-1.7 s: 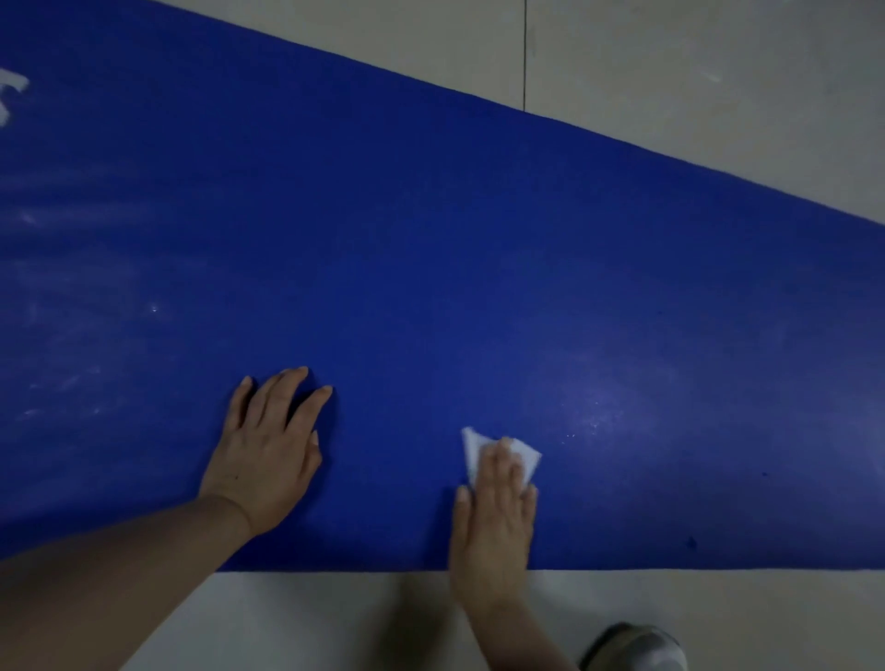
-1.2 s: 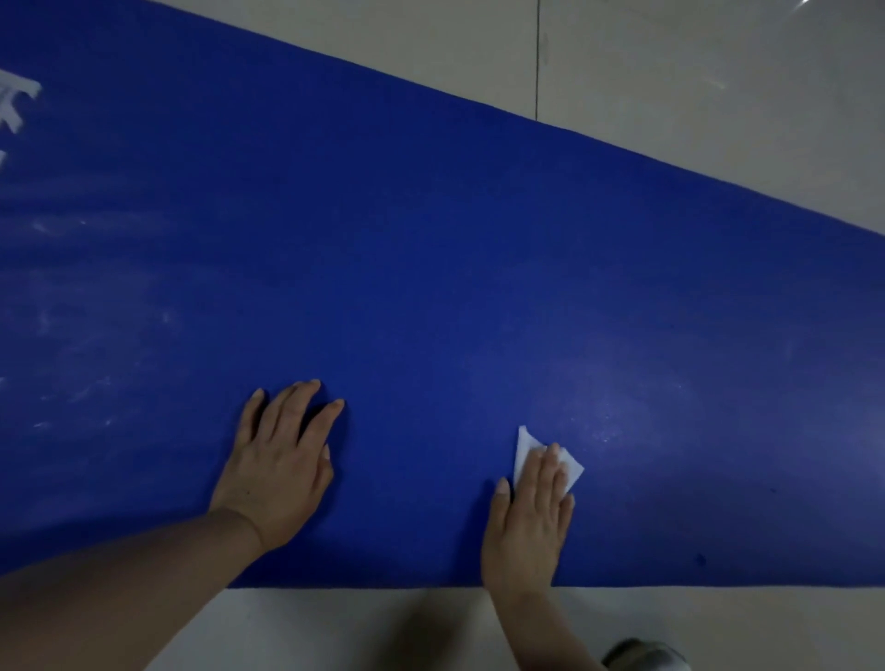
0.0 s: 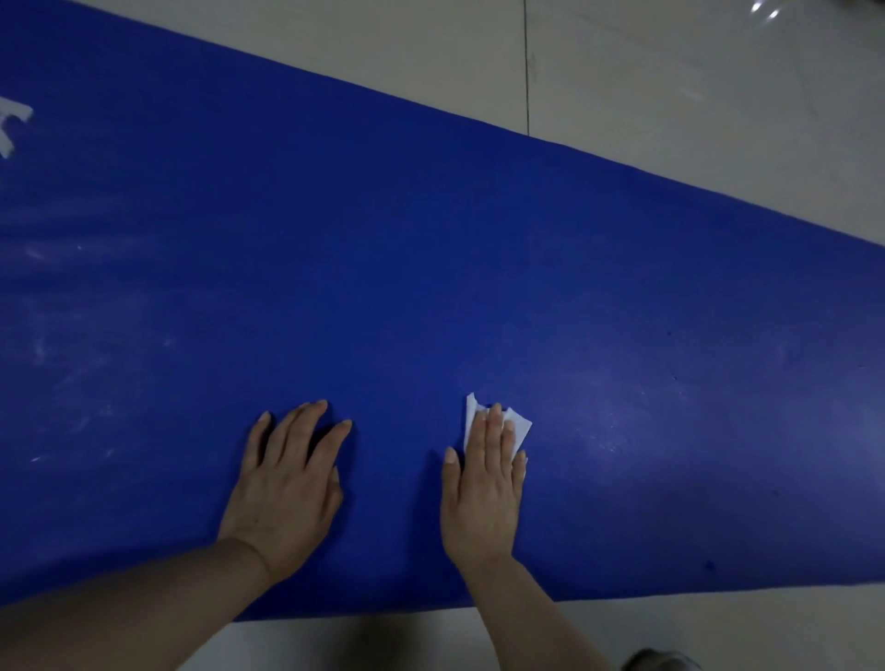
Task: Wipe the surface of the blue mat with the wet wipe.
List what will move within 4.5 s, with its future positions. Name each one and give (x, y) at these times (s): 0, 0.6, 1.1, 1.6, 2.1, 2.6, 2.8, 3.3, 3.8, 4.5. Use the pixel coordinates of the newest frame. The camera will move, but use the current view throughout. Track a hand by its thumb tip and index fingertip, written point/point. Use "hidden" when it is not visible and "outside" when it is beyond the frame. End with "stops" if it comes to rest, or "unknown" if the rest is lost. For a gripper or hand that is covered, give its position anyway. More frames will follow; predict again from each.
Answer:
white wet wipe: (495, 426) (527, 393) (465, 356) (474, 336) (478, 319) (532, 311) (478, 265) (475, 246) (471, 238) (560, 245)
left hand: (331, 470)/(333, 424) (328, 396)/(322, 363) (329, 396)/(323, 363) (329, 395)/(326, 359) (329, 398)/(331, 365) (372, 312)/(365, 289) stops
right hand: (458, 454)/(489, 409) (482, 404)/(524, 375) (421, 376)/(452, 345) (441, 355)/(471, 323) (438, 341)/(472, 304) (493, 320)/(522, 299) (436, 278)/(470, 253) (434, 266)/(465, 237) (438, 255)/(463, 230) (516, 246)/(554, 234)

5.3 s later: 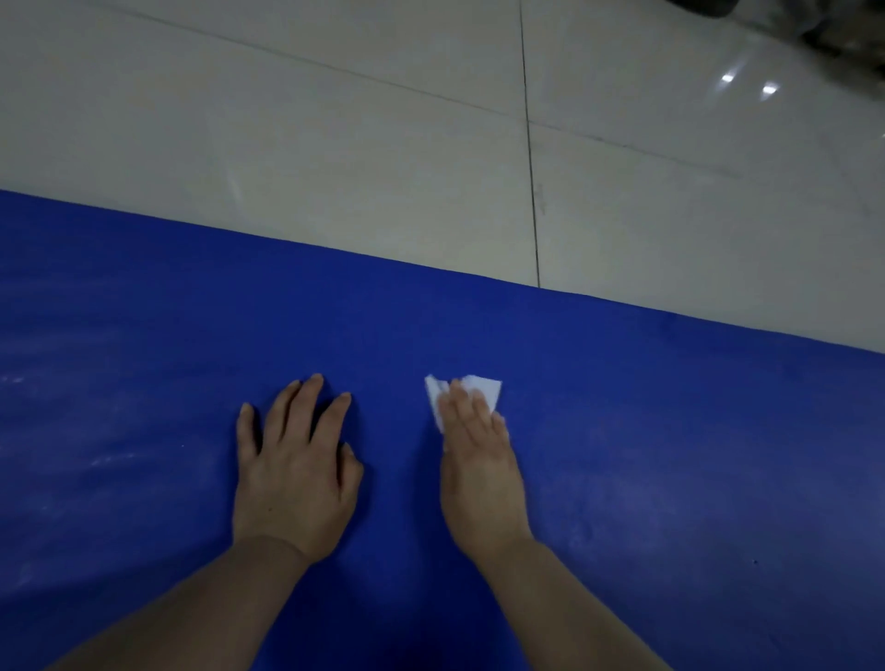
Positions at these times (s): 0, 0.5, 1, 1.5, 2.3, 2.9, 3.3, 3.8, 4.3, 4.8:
white wet wipe: (465, 397) (473, 374) (521, 359) (565, 348) (567, 325) (503, 283) (533, 283) (550, 292) (577, 303) (532, 322)
right hand: (457, 463)/(448, 398) (457, 410)/(462, 363) (483, 381)/(509, 345) (523, 356)/(560, 332) (524, 329)/(557, 308) (461, 298)/(487, 271) (491, 290)/(513, 272) (541, 328)/(539, 280) (573, 345)/(560, 287) (535, 366)/(517, 301)

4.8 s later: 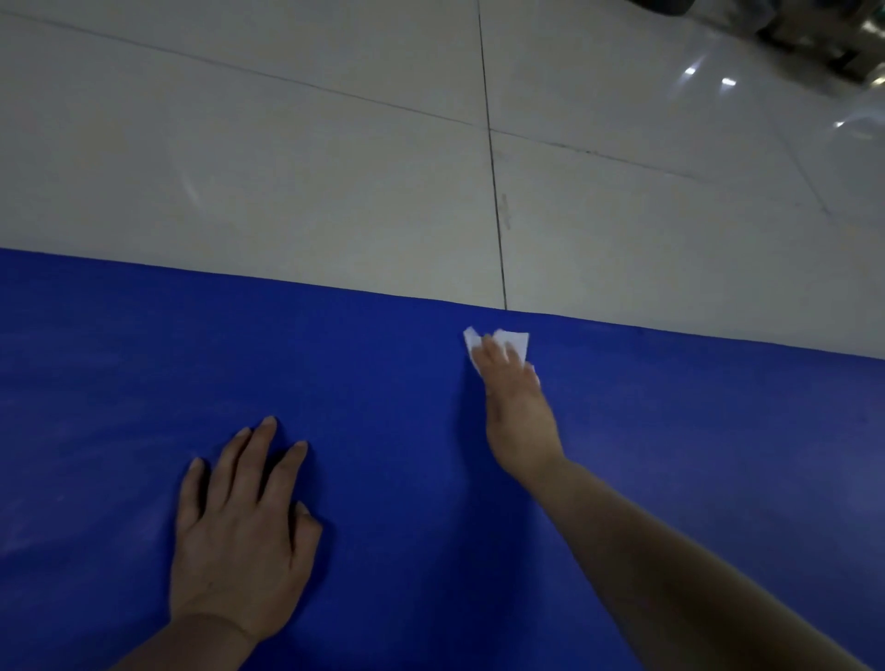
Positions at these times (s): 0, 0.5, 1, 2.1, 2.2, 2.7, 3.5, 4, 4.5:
white wet wipe: (498, 349) (510, 402) (580, 444) (585, 505) (587, 504) (591, 507) (709, 565) (651, 621) (583, 669)
left hand: (300, 506)/(289, 457) (299, 502)/(292, 451) (299, 502)/(291, 448) (292, 497)/(290, 443) (284, 511)/(289, 446) (422, 608)/(418, 541) (418, 656)/(430, 587) stops
right hand: (504, 394)/(481, 328) (519, 453)/(498, 381) (578, 497)/(572, 430) (534, 551)/(564, 486) (532, 552)/(561, 482) (540, 550)/(567, 485) (648, 581)/(673, 527) outside/(619, 581) outside/(548, 627)

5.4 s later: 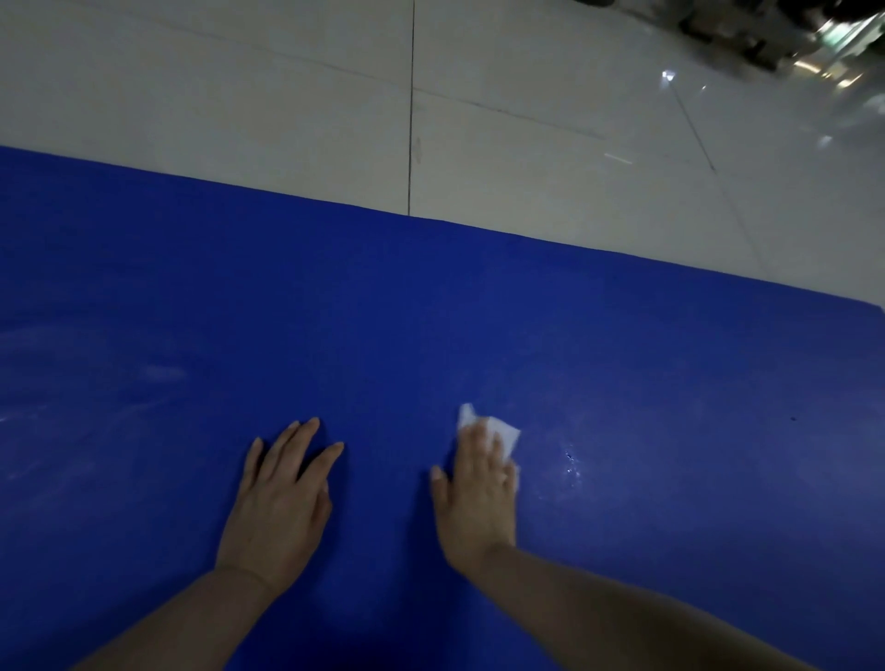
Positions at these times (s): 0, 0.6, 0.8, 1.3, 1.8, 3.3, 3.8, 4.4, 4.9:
white wet wipe: (488, 436) (423, 480) (506, 450) (542, 477) (477, 501) (468, 588) (401, 621) (390, 631) (352, 645)
left hand: (317, 482)/(328, 452) (319, 481)/(328, 452) (318, 480)/(329, 452) (307, 515)/(323, 469) (310, 514)/(325, 468) (318, 568)/(335, 515) stops
right hand: (440, 460)/(472, 417) (384, 530)/(404, 463) (462, 471)/(493, 429) (495, 485)/(530, 460) (429, 523)/(461, 484) (433, 629)/(457, 564) outside/(378, 612) outside/(369, 618) outside/(325, 635)

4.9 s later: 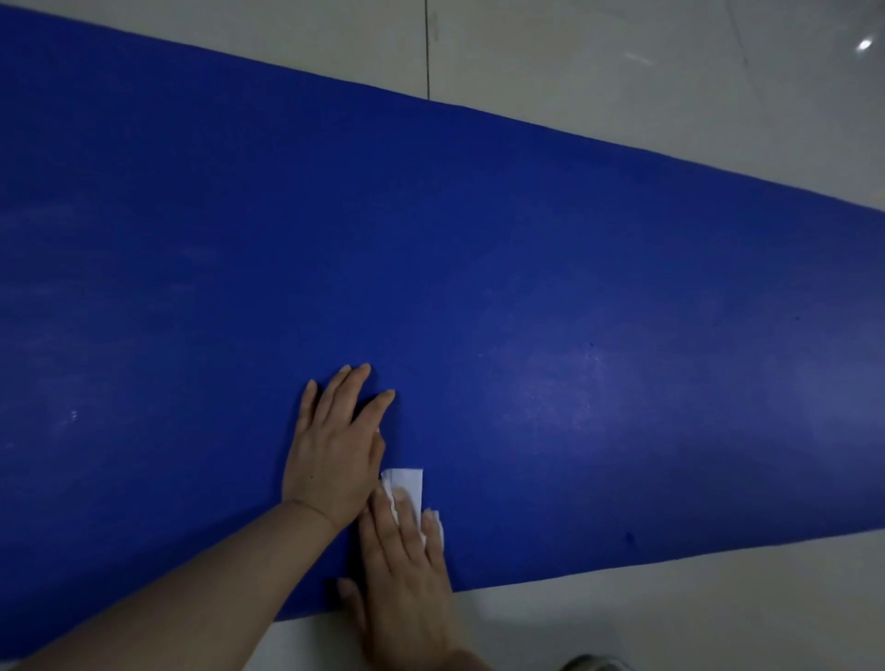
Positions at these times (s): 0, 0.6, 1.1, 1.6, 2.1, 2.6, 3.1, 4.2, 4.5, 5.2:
white wet wipe: (401, 494) (464, 460) (491, 472) (508, 486) (579, 468) (595, 466) (510, 427) (558, 335) (588, 335) (566, 295)
left hand: (365, 434)/(380, 391) (364, 432)/(379, 390) (361, 430)/(378, 390) (416, 457)/(432, 408) (419, 455)/(433, 405) (420, 453)/(432, 409) (424, 445)/(431, 411) (424, 443)/(434, 413) (422, 386)/(435, 366) (426, 372)/(434, 330)
right hand: (347, 582)/(377, 485) (408, 505)/(441, 451) (447, 511)/(468, 462) (475, 534)/(485, 477) (538, 502)/(562, 453) (545, 489)/(574, 449) (485, 471)/(489, 420) (520, 354)/(540, 321) (546, 351)/(571, 320) (527, 310)/(548, 280)

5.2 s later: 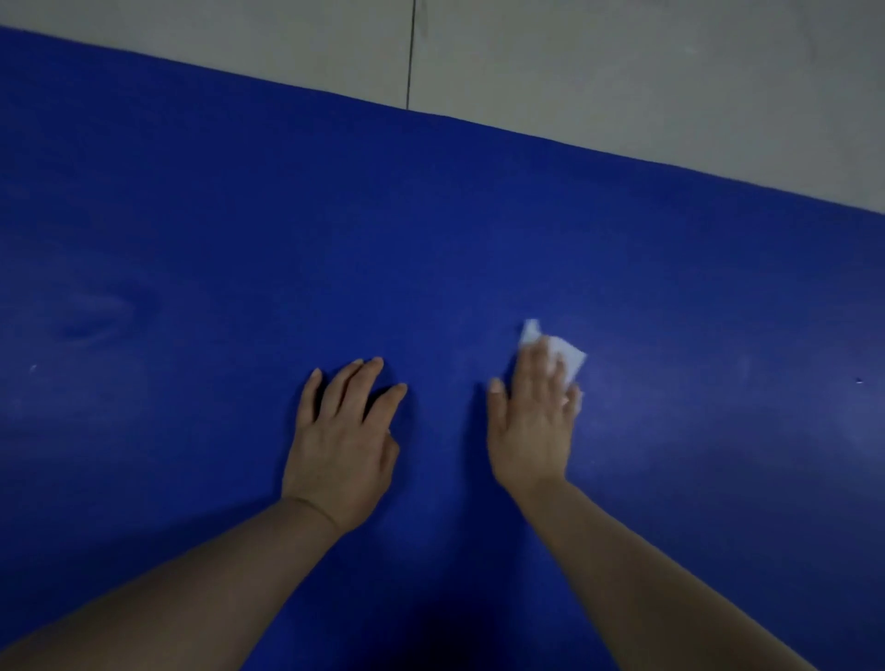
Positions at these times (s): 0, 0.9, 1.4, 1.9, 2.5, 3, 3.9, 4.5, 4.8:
white wet wipe: (550, 357) (519, 321) (484, 314) (523, 265) (514, 228) (443, 220) (522, 207) (498, 164) (591, 187)
left hand: (375, 442)/(389, 390) (388, 404)/(408, 358) (418, 352)/(423, 306) (422, 340)/(423, 312) (421, 342)/(427, 310) (425, 337)/(430, 295) (387, 271)/(390, 239) (395, 251)/(392, 237) (395, 250)/(392, 238)
right hand: (499, 376)/(532, 334) (461, 356)/(490, 306) (445, 339)/(455, 295) (496, 287)/(503, 244) (473, 237)/(494, 207) (412, 242)/(410, 205) (496, 232)/(499, 196) (450, 176)/(474, 152) (547, 184)/(579, 175)

